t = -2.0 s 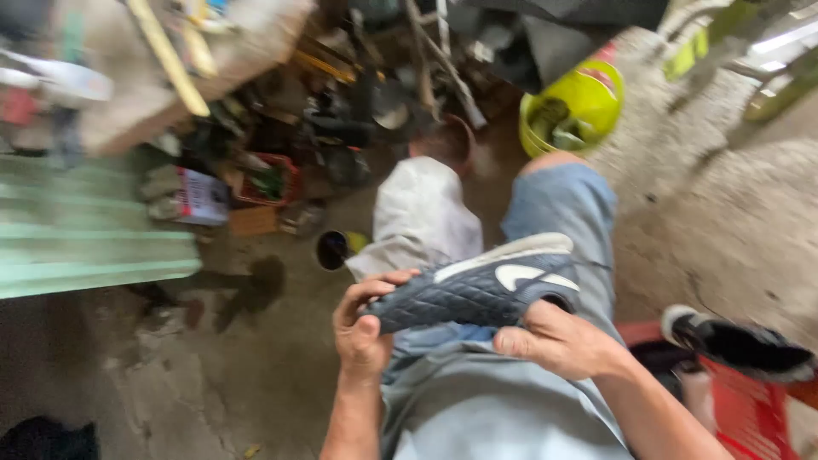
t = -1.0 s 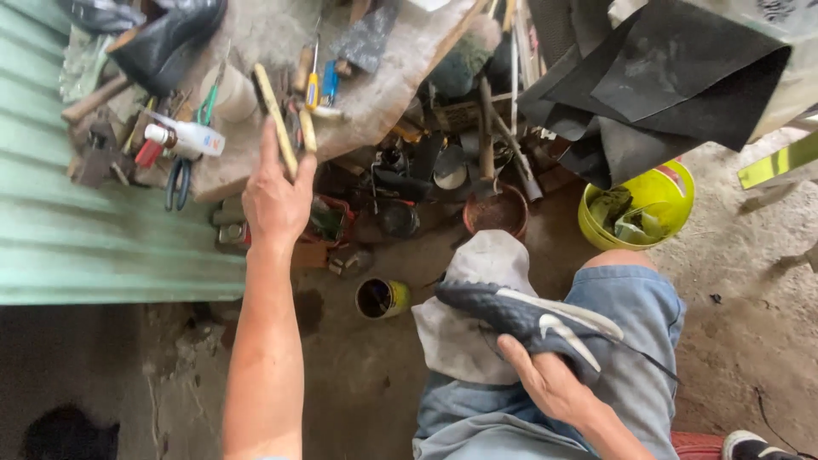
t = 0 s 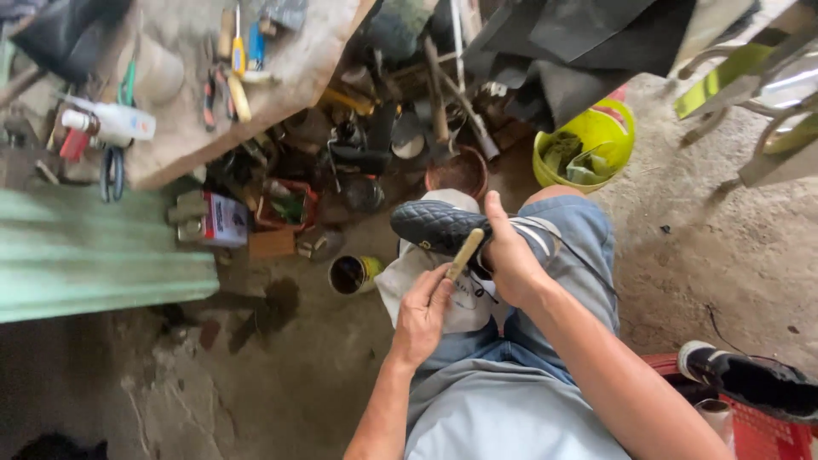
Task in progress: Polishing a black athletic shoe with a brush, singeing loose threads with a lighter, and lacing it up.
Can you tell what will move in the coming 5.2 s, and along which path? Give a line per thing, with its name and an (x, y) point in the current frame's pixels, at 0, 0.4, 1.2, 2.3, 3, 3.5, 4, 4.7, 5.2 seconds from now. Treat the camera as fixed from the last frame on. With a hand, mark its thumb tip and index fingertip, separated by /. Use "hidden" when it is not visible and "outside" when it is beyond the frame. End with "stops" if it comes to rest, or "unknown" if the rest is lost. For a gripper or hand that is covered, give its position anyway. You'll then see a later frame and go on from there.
black athletic shoe with white swoosh: (467, 234) (471, 232) (479, 262) (457, 262) (441, 256) (476, 243) (471, 272) (479, 297) (481, 290)
long wooden-handled brush: (460, 262) (452, 240) (435, 281) (431, 264) (397, 230) (458, 269) (410, 298) (446, 269) (483, 295)
left hand: (447, 279)/(456, 267) (445, 261)/(442, 236) (417, 304)/(427, 295) (417, 286)/(425, 274) (389, 259)/(386, 235) (442, 295)/(450, 271) (392, 322)/(404, 302) (431, 288)/(439, 282) (469, 313)/(481, 298)
right hand: (486, 178)/(460, 217) (480, 164)/(476, 209) (463, 313)/(451, 284) (449, 303)/(447, 306) (482, 216)/(430, 233) (453, 292)/(459, 276) (447, 309)/(451, 306) (480, 252)/(477, 269) (512, 221)/(479, 228)

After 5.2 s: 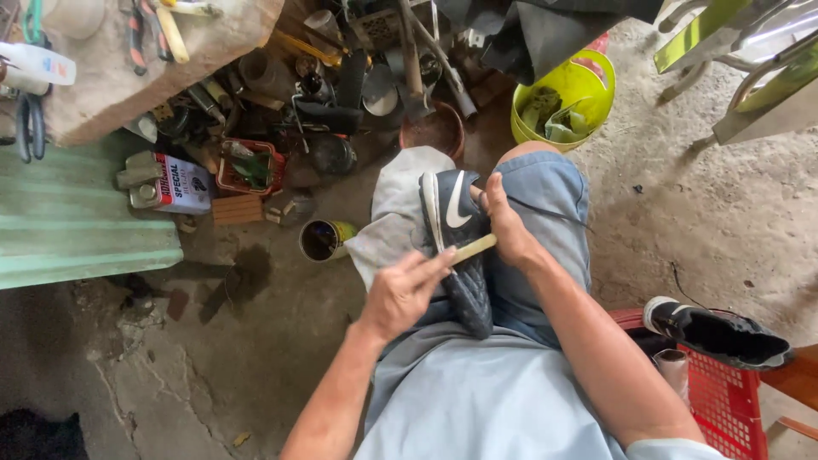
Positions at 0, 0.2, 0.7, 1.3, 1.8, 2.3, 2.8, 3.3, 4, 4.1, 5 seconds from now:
black athletic shoe with white swoosh: (458, 249) (458, 250) (465, 243) (434, 206) (398, 232) (422, 214) (429, 213) (444, 209) (447, 216) (452, 219) (441, 238)
long wooden-handled brush: (460, 254) (430, 206) (441, 218) (409, 233) (348, 263) (361, 256) (386, 277) (427, 296) (424, 263) (401, 236) (412, 252)
left hand: (446, 272)/(458, 257) (423, 220)/(418, 232) (428, 246)/(431, 225) (392, 254)/(398, 239) (342, 293)/(339, 269) (355, 281)/(354, 260) (376, 305)/(377, 284) (414, 320)/(411, 294) (398, 284)/(410, 278) (387, 264)/(396, 252) (377, 264)/(397, 262)
right hand: (491, 176)/(457, 185) (496, 169)/(447, 179) (486, 221)/(473, 220) (426, 246)/(444, 239) (386, 270)/(394, 271) (392, 274)/(400, 249) (425, 212)/(425, 213) (477, 200)/(468, 199) (503, 208)/(482, 263) (500, 204)/(482, 255) (469, 236)/(477, 274)

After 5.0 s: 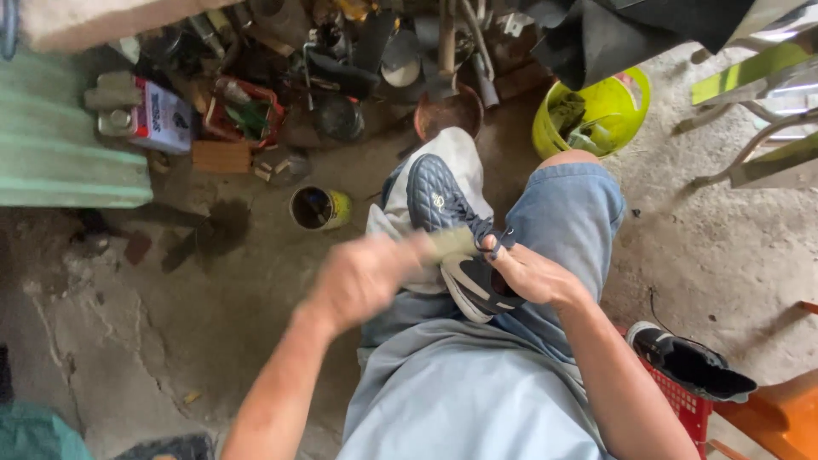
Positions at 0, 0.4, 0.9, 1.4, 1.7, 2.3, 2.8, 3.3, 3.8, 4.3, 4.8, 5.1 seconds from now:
black athletic shoe with white swoosh: (458, 233) (437, 231) (429, 224) (423, 222) (420, 224) (461, 230) (468, 213) (486, 203) (461, 258) (462, 254) (484, 250) (491, 255)
long wooden-handled brush: (438, 247) (435, 242) (423, 218) (354, 157) (375, 164) (434, 235) (431, 200) (452, 258) (397, 236) (370, 220) (357, 241) (426, 228)
left hand: (400, 254)/(420, 255) (411, 253)/(428, 237) (406, 230)/(419, 217) (338, 176)/(350, 160) (367, 185)/(356, 175) (420, 257)/(433, 242) (405, 222)/(421, 212) (420, 282)/(430, 265) (376, 269)/(389, 261) (358, 253)/(355, 223) (343, 258)/(351, 238) (406, 243)/(422, 228)
right hand: (490, 237)/(485, 275) (424, 315)/(453, 288) (403, 315)/(424, 246) (409, 309)/(431, 264) (408, 309)/(430, 270) (509, 201)/(453, 252) (548, 192)/(458, 202) (565, 195)/(474, 211) (503, 319)/(468, 305) (460, 345)/(450, 269) (485, 312)/(480, 276) (492, 307)/(491, 288)

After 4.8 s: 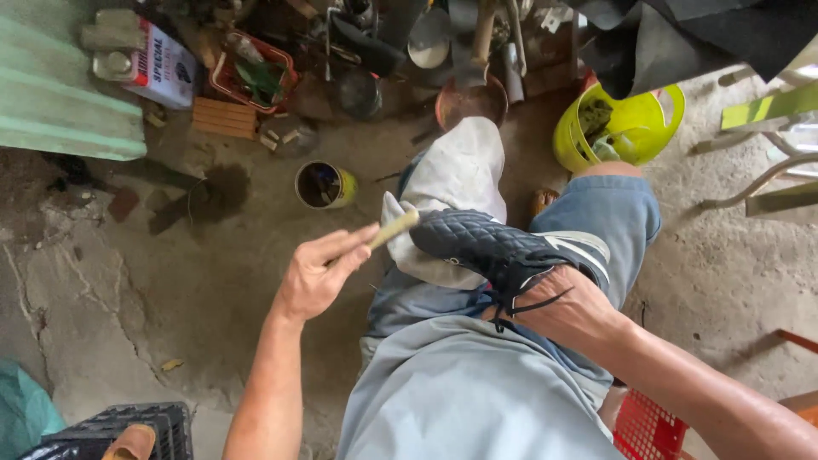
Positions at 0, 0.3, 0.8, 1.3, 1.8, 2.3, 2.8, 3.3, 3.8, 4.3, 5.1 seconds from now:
black athletic shoe with white swoosh: (506, 256) (509, 260) (514, 277) (498, 267) (496, 251) (500, 250) (491, 247) (470, 250) (457, 235) (458, 237) (490, 265)
long wooden-handled brush: (383, 234) (461, 230) (469, 242) (347, 230) (374, 217) (428, 233) (295, 100) outside hidden hidden hidden
blue lighter: hidden hidden hidden hidden hidden outside outside outside hidden hidden (365, 229)
left hand: (367, 250)/(379, 231) (439, 244)/(457, 230) (400, 244)/(429, 233) (336, 252)/(337, 233) (365, 241)/(363, 218) (411, 258)/(420, 236) (288, 143)/(271, 105) outside unknown
right hand: (500, 319)/(499, 281) (504, 312)/(505, 293) (514, 307)/(509, 301) (507, 331)/(515, 323) (498, 299)/(525, 300) (488, 299)/(524, 295) (482, 300)/(505, 282) (426, 274)/(432, 261) (514, 268)/(505, 265) (469, 248)/(454, 240) (486, 306)/(496, 324)

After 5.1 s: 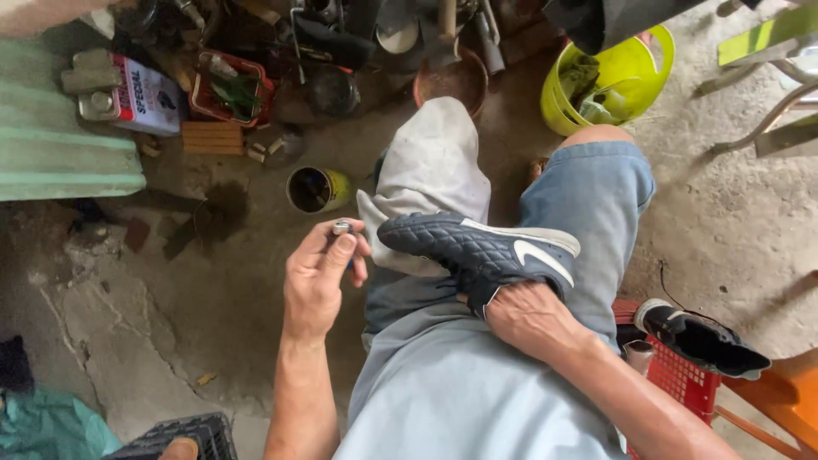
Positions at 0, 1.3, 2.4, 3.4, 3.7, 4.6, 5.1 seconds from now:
black athletic shoe with white swoosh: (483, 253) (593, 242) (586, 253) (550, 236) (485, 227) (473, 217) (473, 212)
blue lighter: (343, 240) (398, 214) (434, 226) (364, 186) (253, 109) outside outside
left hand: (349, 236)/(362, 225) (416, 211)/(419, 212) (436, 214)/(427, 224) (378, 184)/(381, 180) (243, 81)/(247, 75) outside outside
right hand: (485, 295)/(496, 311) (602, 303)/(612, 329) (593, 322)/(596, 345) (571, 297)/(574, 312) (482, 280)/(512, 273) (469, 261)/(486, 260) (467, 260)/(486, 257)

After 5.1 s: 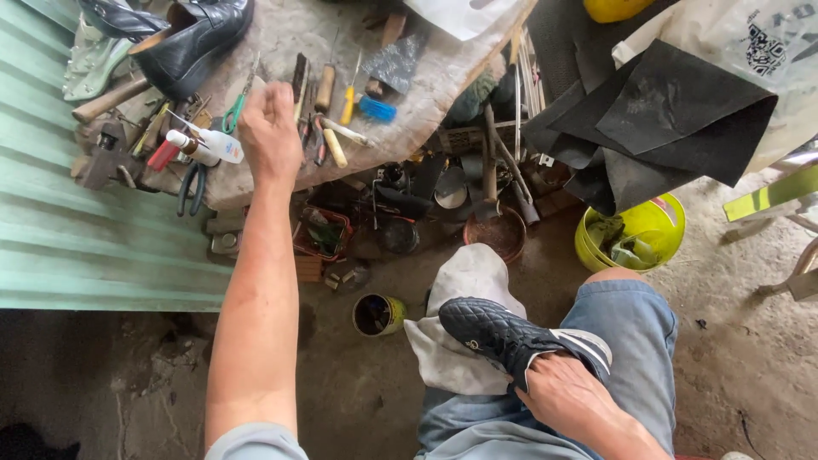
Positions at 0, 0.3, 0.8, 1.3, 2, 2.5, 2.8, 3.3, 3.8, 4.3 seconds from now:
black athletic shoe with white swoosh: (518, 340) (515, 338) (509, 336) (514, 328) (528, 325) (530, 331) (522, 332) (532, 339) (526, 340) (525, 355)
long wooden-handled brush: (299, 89) (299, 89) (271, 114) (411, 321) (537, 360) (526, 350) (548, 374) (483, 329) (565, 376) (579, 395)
left hand: (284, 91)/(291, 93) (274, 133)/(278, 130) (260, 156)/(255, 149) (400, 350)/(402, 331) (498, 369)/(504, 348) (484, 368)/(494, 346) (502, 388)/(510, 358) (458, 340)/(463, 318) (516, 389)/(526, 364) (520, 414)/(536, 380)
right hand: (515, 387)/(533, 384) (511, 385)/(530, 382) (502, 383)/(509, 377) (531, 371)/(510, 339) (592, 298)/(520, 307) (495, 373)/(507, 377) (497, 378)/(504, 379) (503, 373)/(497, 365) (512, 382)/(516, 387) (510, 394)/(500, 377)

